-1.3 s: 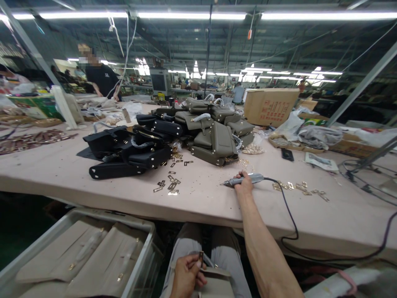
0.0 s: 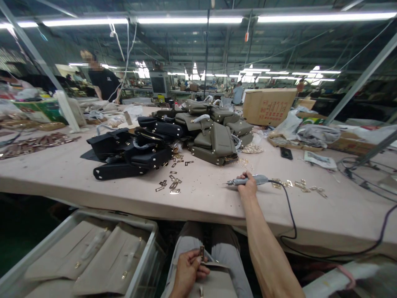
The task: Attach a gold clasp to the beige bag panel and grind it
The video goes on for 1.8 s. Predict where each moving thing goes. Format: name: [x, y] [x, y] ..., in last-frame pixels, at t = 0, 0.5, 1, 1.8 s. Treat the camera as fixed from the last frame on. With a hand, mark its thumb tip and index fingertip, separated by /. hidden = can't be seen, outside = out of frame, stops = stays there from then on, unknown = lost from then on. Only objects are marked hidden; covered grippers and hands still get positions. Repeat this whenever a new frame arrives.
gray corded rotary tool: [247, 180] [244, 231] [224, 243] [214, 240]
beige bag panel with gold clasp: [215, 283] outside stops
right hand: [247, 170]/[248, 175] [236, 218]/[241, 222] [211, 233]/[215, 239] [198, 240]/[204, 245]

